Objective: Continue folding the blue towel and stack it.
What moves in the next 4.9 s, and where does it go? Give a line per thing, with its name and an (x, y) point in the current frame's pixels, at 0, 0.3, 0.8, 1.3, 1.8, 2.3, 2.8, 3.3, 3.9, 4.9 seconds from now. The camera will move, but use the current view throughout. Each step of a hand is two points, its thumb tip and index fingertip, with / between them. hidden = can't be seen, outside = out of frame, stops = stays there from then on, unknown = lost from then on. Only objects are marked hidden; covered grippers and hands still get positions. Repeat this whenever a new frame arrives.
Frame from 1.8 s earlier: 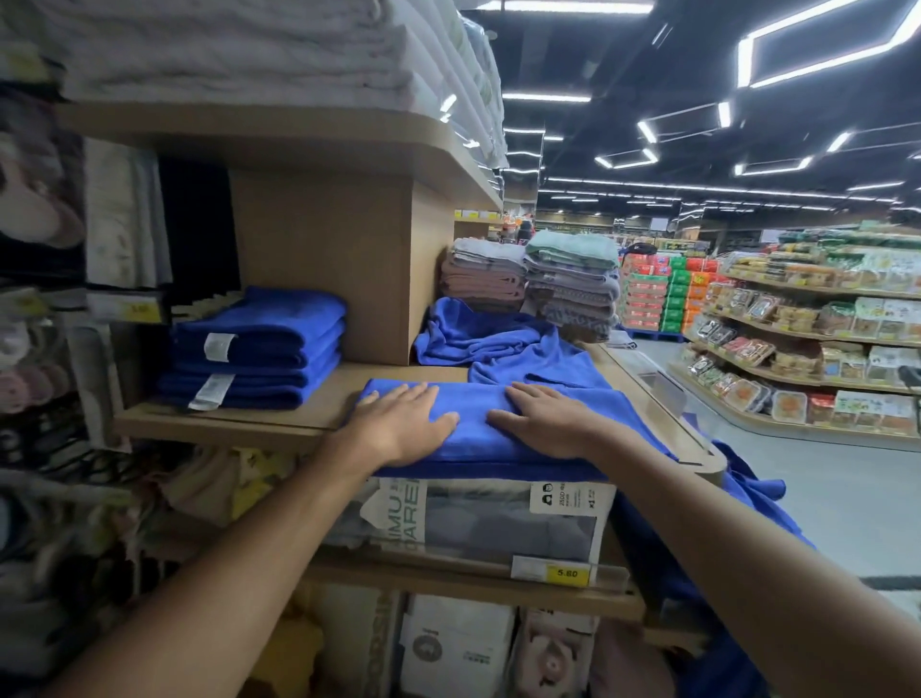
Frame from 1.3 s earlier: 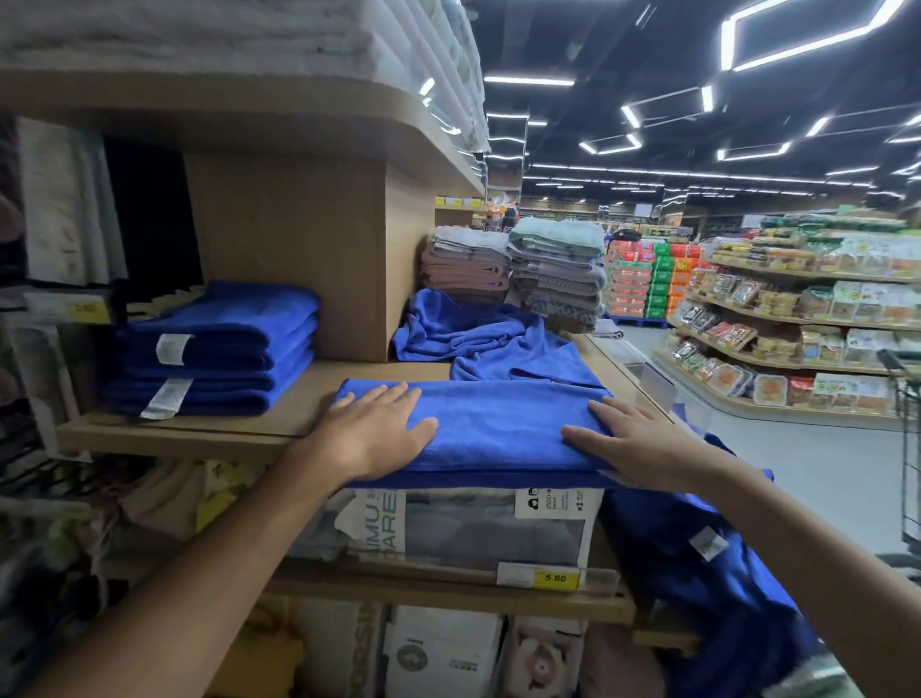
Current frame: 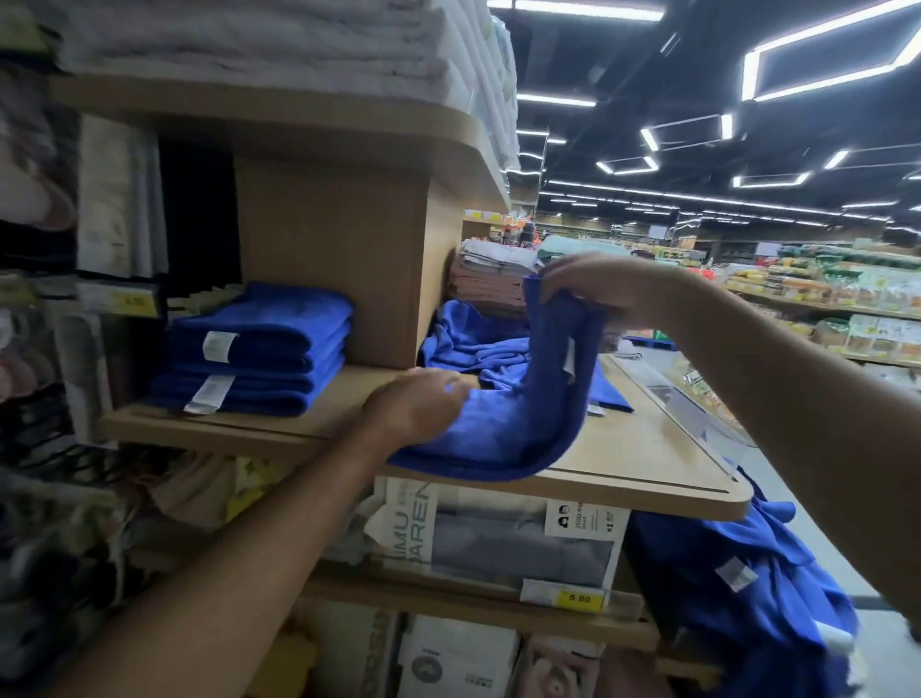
blue towel: (511, 425) (458, 417) (442, 423) (447, 435) (455, 429) (467, 398) (383, 267) (269, 284) (252, 298) (252, 298)
blue towel: (482, 350) (482, 350) (482, 350) (482, 350) (482, 350) (482, 350) (482, 350) (482, 350) (482, 350) (568, 397)
left hand: (468, 380)/(457, 405) (370, 341)/(397, 350) (399, 360)/(403, 341) (432, 392)/(424, 373) (427, 391)/(426, 370) (424, 368)/(392, 349) (324, 242)/(326, 248) (224, 264)/(210, 254) (381, 283)/(399, 290) (472, 345)/(458, 334)
right hand: (546, 309)/(538, 310) (407, 332)/(416, 337) (442, 353)/(447, 356) (444, 409)/(466, 385) (497, 400)/(524, 426) (518, 376)/(523, 358) (434, 244)/(430, 259) (319, 270)/(331, 281) (445, 301)/(445, 317) (544, 334)/(520, 345)

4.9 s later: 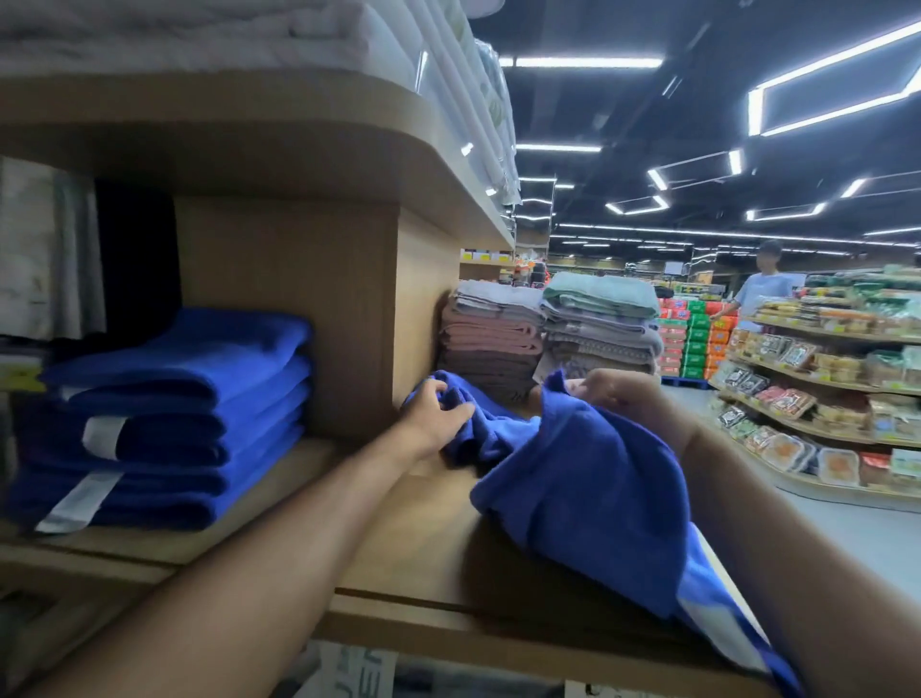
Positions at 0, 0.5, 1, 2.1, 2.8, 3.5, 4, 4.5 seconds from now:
blue towel: (590, 489) (572, 499) (568, 444) (566, 496) (563, 480) (562, 476) (561, 472) (627, 392)
left hand: (464, 407)/(447, 394) (466, 419)/(467, 419) (453, 393)/(462, 394) (443, 382)/(456, 308) (500, 365)/(501, 365) (479, 341)/(497, 342) (523, 339)/(542, 361) (608, 98)/(621, 140)
right hand: (547, 402)/(511, 422) (514, 458)/(521, 449) (576, 363)/(569, 381) (509, 443)/(512, 444) (538, 379)/(519, 382) (529, 393)/(518, 385) (536, 356)/(547, 361) (617, 172)/(617, 189)

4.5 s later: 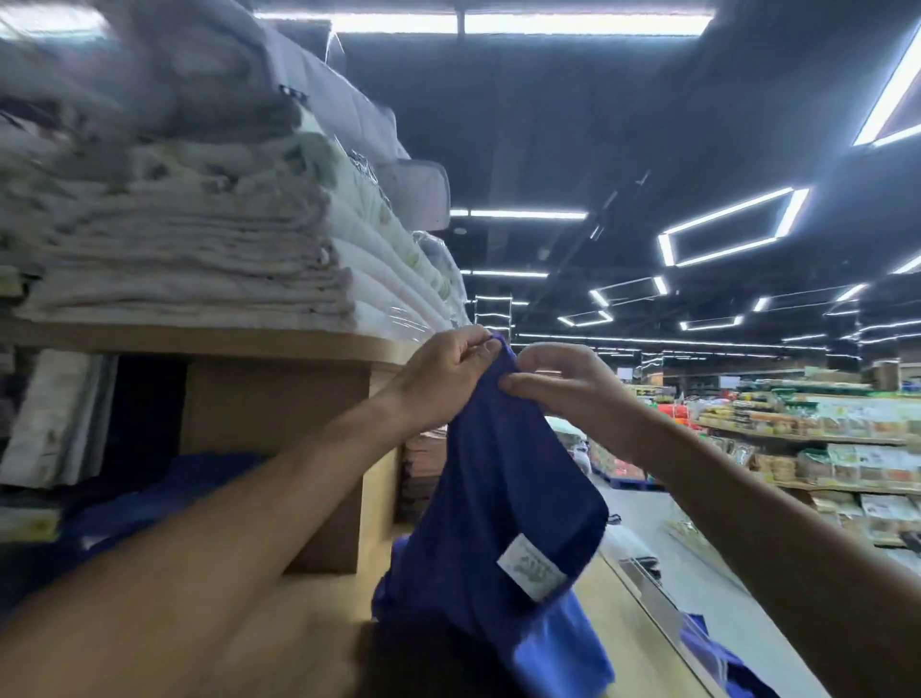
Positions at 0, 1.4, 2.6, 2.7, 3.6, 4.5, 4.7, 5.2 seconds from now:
blue towel: (497, 533) (401, 573) (445, 692) (440, 687) outside outside outside (440, 675)
left hand: (496, 339)/(505, 364) (331, 283)/(332, 303) (354, 508)/(338, 522) (361, 511)/(344, 523) outside (293, 665)/(324, 645) (346, 576)/(343, 582) (358, 523)/(350, 539)
right hand: (503, 383)/(506, 390) (608, 514)/(593, 483) (579, 573)/(567, 580) (570, 567)/(560, 575) outside outside (571, 605)/(569, 603) (556, 571)/(564, 583)

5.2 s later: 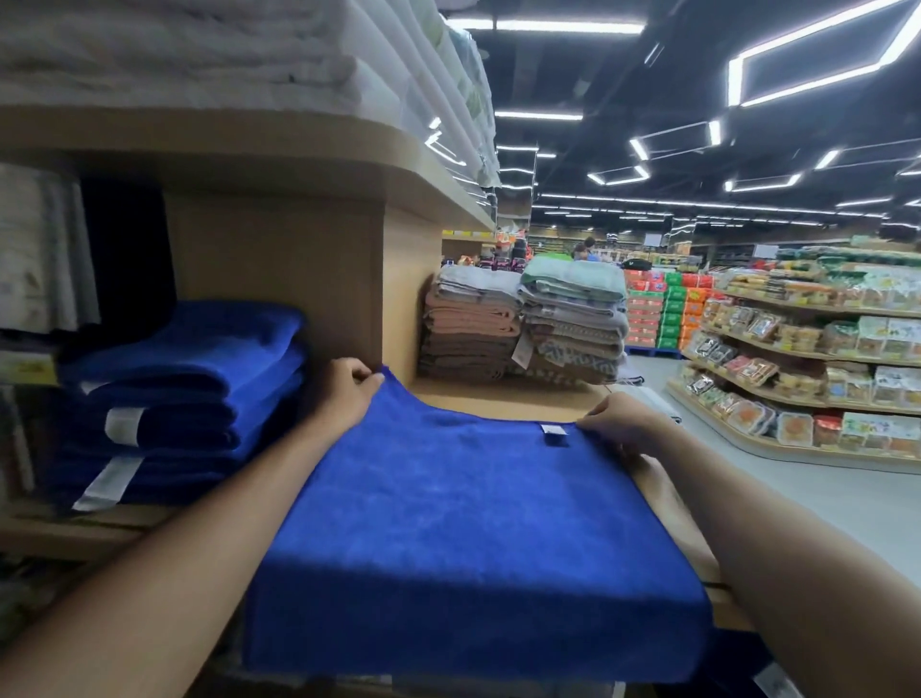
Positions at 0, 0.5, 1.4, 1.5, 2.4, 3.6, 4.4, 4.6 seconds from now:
blue towel: (475, 525) (491, 467) (478, 647) (474, 603) (496, 488) (488, 475) (347, 494) (365, 472)
left hand: (379, 378)/(372, 393) (367, 291)/(371, 299) (430, 487)/(436, 469) (453, 499)/(442, 470) (478, 452)/(471, 427) (507, 468)/(486, 435) (336, 395)/(357, 400) (341, 406)/(360, 396)
right hand: (586, 429)/(594, 440) (615, 324)/(612, 333) (531, 510)/(527, 489) (505, 511)/(532, 512) (528, 452)/(550, 432) (568, 366)/(568, 381) (338, 426)/(345, 434) (395, 381)/(395, 394)

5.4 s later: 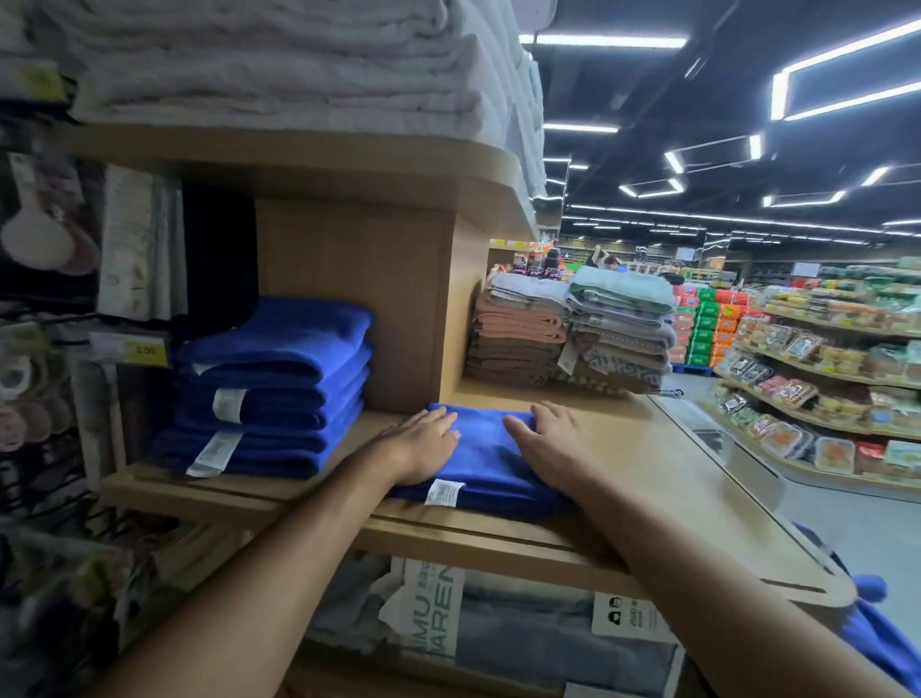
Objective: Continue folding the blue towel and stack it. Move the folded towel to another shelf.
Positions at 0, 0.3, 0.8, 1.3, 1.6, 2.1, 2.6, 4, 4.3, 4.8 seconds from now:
blue towel: (486, 461) (489, 456) (484, 422) (409, 308) (299, 282) (299, 330) (304, 368) (280, 334) stops
blue towel: hidden hidden hidden hidden hidden hidden hidden (838, 600) (866, 529) (771, 453)
left hand: (453, 426)/(450, 408) (452, 427)/(453, 409) (449, 395)/(448, 403) (373, 268)/(370, 283) (265, 254)/(258, 266) (304, 287)/(312, 288) (314, 331)/(322, 345) (702, 537)/(680, 495) (735, 538)/(694, 485) (715, 370)/(730, 369)
right hand: (510, 416)/(530, 415) (510, 431)/(533, 441) (523, 397)/(541, 345) (465, 282)/(476, 270) (367, 261)/(369, 253) (317, 282)/(331, 290) (316, 337)/(329, 352) (800, 552)/(816, 575) (830, 409)/(822, 429) (808, 318)/(783, 328)

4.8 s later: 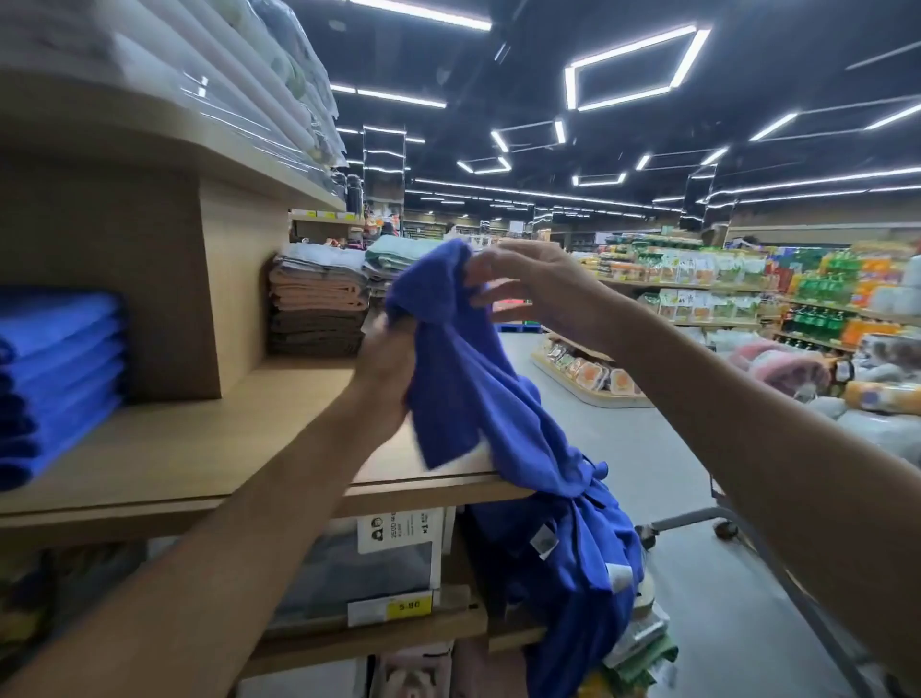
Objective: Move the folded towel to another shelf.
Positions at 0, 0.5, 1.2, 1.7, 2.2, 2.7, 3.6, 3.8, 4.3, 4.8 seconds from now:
blue towel: (472, 374) (364, 434) (308, 415) (298, 419) (341, 435) (355, 427) (364, 414) (362, 429) (338, 401) (334, 399)
left hand: (431, 313)/(443, 311) (263, 366)/(271, 390) (253, 408)/(257, 405) (230, 410)/(217, 412) (323, 489)/(298, 469) (365, 328)/(367, 338) (378, 295)/(387, 307) (379, 359)/(376, 351) (296, 327)/(307, 322) (318, 325)/(326, 332)
right hand: (480, 265)/(469, 274) (502, 399)/(511, 396) (336, 391)/(352, 417) (306, 459)/(345, 465) (328, 447)/(361, 474) (391, 428)/(401, 442) (392, 427)/(385, 424) (377, 408)/(390, 420) (339, 396)/(337, 400) (341, 350)/(337, 356)

